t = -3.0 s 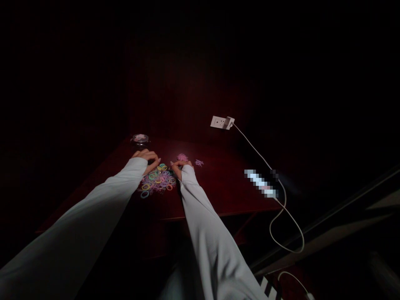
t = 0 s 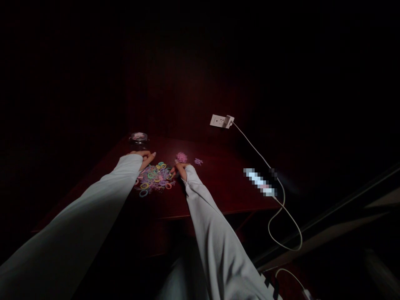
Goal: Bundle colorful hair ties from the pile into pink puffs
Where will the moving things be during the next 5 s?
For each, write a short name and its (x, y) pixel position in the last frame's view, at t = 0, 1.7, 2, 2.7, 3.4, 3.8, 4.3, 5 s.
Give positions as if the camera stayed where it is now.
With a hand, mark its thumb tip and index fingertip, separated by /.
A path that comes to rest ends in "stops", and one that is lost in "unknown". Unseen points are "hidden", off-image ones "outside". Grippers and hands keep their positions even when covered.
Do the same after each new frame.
left hand: (155, 153)/(149, 162) (161, 166)/(160, 168) (163, 169)/(163, 168) (163, 167)/(161, 168) (163, 165)/(161, 168) stops

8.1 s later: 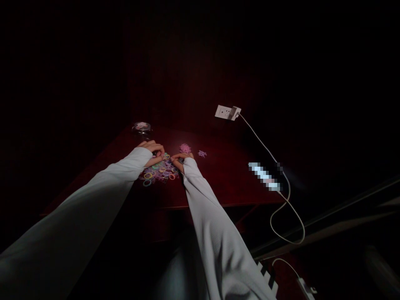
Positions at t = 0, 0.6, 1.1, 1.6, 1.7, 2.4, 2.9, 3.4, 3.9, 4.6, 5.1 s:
small purple hair tie: hidden (165, 154) (171, 156) (179, 153) (175, 155) (171, 157) (173, 155) (203, 152) hidden hidden hidden
left hand: (162, 156)/(161, 157) (164, 154)/(163, 157) (168, 158)/(168, 158) (167, 155)/(166, 158) (167, 155)/(166, 157) (168, 158)/(167, 159) (168, 158)/(166, 161) (168, 153)/(167, 156) (162, 145)/(158, 152) stops
right hand: (170, 159)/(169, 160) (170, 160)/(169, 160) (169, 153)/(170, 156) (175, 152)/(176, 156) (175, 153)/(175, 157) (169, 154)/(170, 159) (171, 154)/(173, 158) (206, 147)/(206, 151) (160, 167)/(161, 159) (162, 157)/(163, 155) (158, 160)/(162, 160)

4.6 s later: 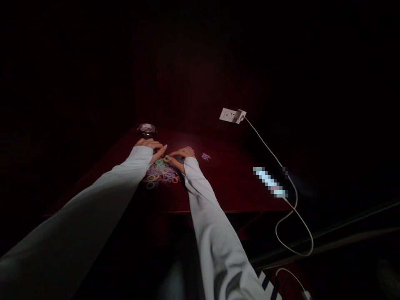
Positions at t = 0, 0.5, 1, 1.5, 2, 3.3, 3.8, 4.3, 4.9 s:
left hand: (165, 146)/(161, 153) (166, 147)/(161, 154) (167, 147)/(162, 156) (167, 147)/(161, 155) (167, 147)/(161, 155) (172, 154)/(170, 157) (173, 161)/(169, 164) stops
right hand: (166, 159)/(167, 156) (162, 162)/(165, 162) (170, 152)/(172, 154) (171, 155)/(171, 153) (172, 155)/(172, 157) (171, 155)/(174, 159) (173, 153)/(174, 158) (173, 154)/(172, 156) (174, 156)/(174, 158)

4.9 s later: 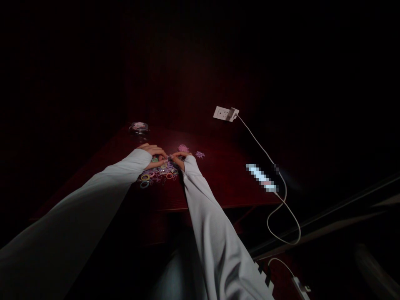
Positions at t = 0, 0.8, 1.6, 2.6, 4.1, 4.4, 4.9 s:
left hand: (165, 159)/(165, 160) (164, 152)/(162, 156) (166, 157)/(165, 160) (162, 152)/(162, 153) stops
right hand: (169, 155)/(169, 156) (164, 163)/(165, 162) (166, 152)/(168, 160) (164, 154)/(169, 160) (163, 161)/(169, 165) (165, 155)/(169, 161) (172, 151)/(171, 154)

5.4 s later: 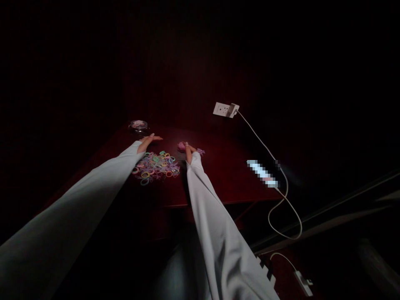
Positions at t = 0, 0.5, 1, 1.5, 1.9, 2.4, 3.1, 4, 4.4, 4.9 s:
left hand: (152, 131)/(164, 139) (163, 145)/(164, 150) (155, 133)/(156, 141) (156, 134)/(157, 143) (159, 137)/(159, 145) (164, 146)/(165, 148) (160, 131)/(165, 138) (158, 132)/(161, 138) (164, 135)/(166, 143) (160, 136)/(161, 144)
right hand: (179, 142)/(178, 143) (160, 160)/(163, 159) (156, 157)/(155, 152) (155, 161)/(153, 156) (161, 149)/(161, 147) (173, 152)/(172, 148) (176, 153)/(176, 154) (161, 163)/(162, 155) (176, 153)/(171, 156) (161, 149)/(162, 147)

